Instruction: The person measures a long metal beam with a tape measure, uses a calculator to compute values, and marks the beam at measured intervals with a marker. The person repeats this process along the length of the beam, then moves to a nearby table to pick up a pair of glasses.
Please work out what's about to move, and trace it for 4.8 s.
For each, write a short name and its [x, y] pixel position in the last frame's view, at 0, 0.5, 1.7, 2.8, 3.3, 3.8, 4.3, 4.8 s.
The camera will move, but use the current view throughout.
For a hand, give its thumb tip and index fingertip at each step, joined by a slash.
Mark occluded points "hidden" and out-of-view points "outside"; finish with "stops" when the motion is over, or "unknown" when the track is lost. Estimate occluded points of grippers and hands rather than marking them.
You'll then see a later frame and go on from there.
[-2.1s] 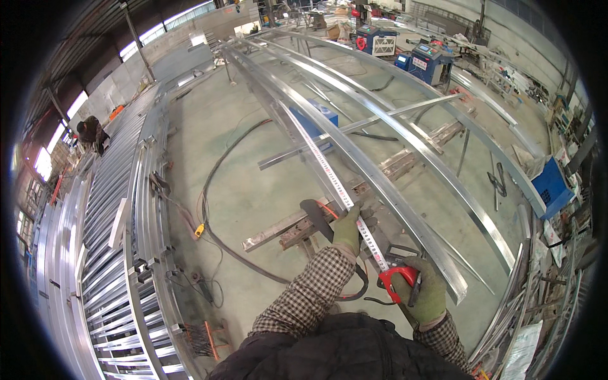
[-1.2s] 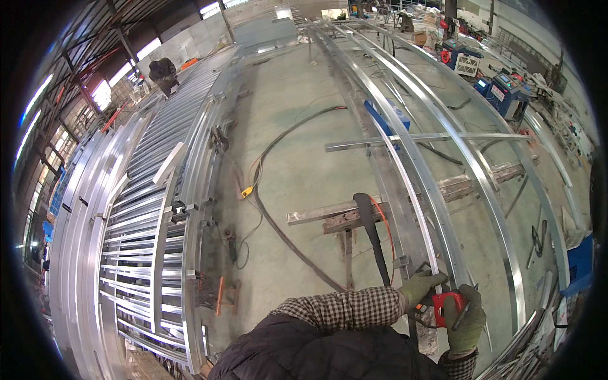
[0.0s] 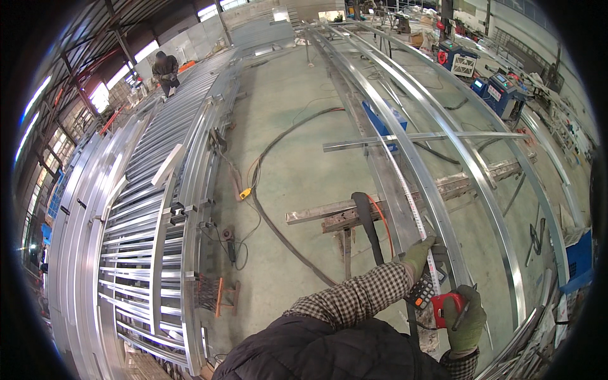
red tape measure: [446, 308] [447, 308] [440, 315] [408, 316] [373, 299] [293, 281] [259, 334] outside
black marker pen: [461, 316] [462, 316] [458, 322] [427, 325] [377, 311] [267, 290] [233, 342] outside
left hand: [432, 237]/[441, 241] [434, 239]/[441, 245] [426, 229]/[429, 232] [288, 208]/[300, 205] [315, 279]/[330, 277] [246, 300]/[262, 290] outside/[225, 378] outside
right hand: [448, 301]/[463, 289] [450, 302]/[464, 290] [444, 310]/[460, 296] [406, 319]/[416, 301] [355, 309]/[360, 289] [262, 303]/[255, 287] [240, 354]/[229, 349] outside

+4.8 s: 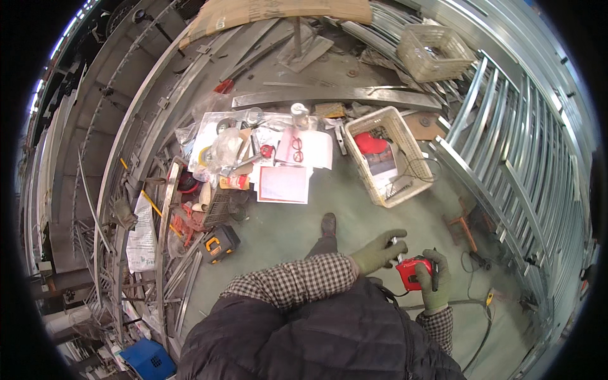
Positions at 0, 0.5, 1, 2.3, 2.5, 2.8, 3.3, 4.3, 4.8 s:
red tape measure: [414, 273] [356, 227] [288, 194] [279, 171] [279, 171] hidden hidden hidden hidden
black marker pen: [435, 273] [376, 217] [359, 253] [346, 240] [367, 239] [422, 275] [461, 329] outside outside
metal triangle square: [251, 154] [251, 154] [251, 154] [270, 162] [333, 191] [417, 244] [472, 321] [514, 369] [514, 377]
left hand: [405, 244]/[402, 236] [343, 218]/[338, 209] [283, 188]/[275, 184] [277, 166]/[276, 159] [331, 199]/[335, 194] [417, 248]/[414, 248] [463, 328]/[459, 325] [511, 369]/[506, 368] [513, 375]/[508, 375]
right hand: [418, 266]/[428, 253] [362, 215]/[366, 208] [348, 249]/[353, 246] [339, 233]/[345, 228] [363, 228]/[368, 224] [422, 266]/[429, 261] [461, 323]/[468, 326] [500, 374]/[500, 377] [507, 379]/outside

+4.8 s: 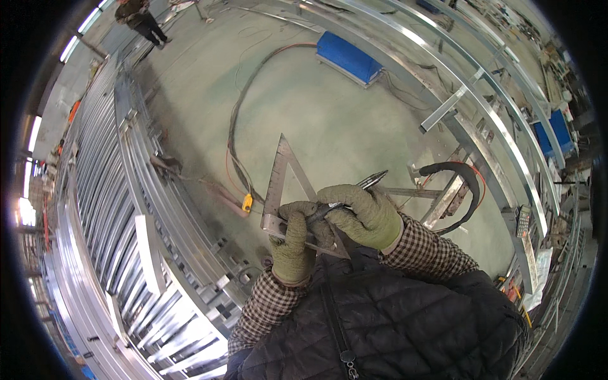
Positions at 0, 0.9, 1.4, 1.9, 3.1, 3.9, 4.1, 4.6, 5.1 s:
black marker pen: [350, 195] [303, 45] [265, 26] [251, 25] [260, 21] [242, 24] [231, 20] [215, 14] [198, 14]
metal triangle square: [293, 203] [275, 59] [254, 42] [244, 38] [254, 31] [235, 35] [224, 31] [210, 22] [193, 21]
long curved silver metal beam: [456, 47] [456, 47] [456, 47] outside outside outside outside outside outside
left hand: [302, 217]/[314, 210] [290, 53]/[294, 55] [260, 30]/[262, 34] [249, 28]/[249, 32] [258, 22]/[259, 26] [239, 25]/[239, 30] [228, 22]/[229, 26] [212, 15]/[214, 19] [196, 15]/[196, 18]
right hand: [330, 215]/[325, 192] [300, 59]/[286, 42] [333, 6]/[331, 4] outside outside/[353, 3] outside outside outside outside

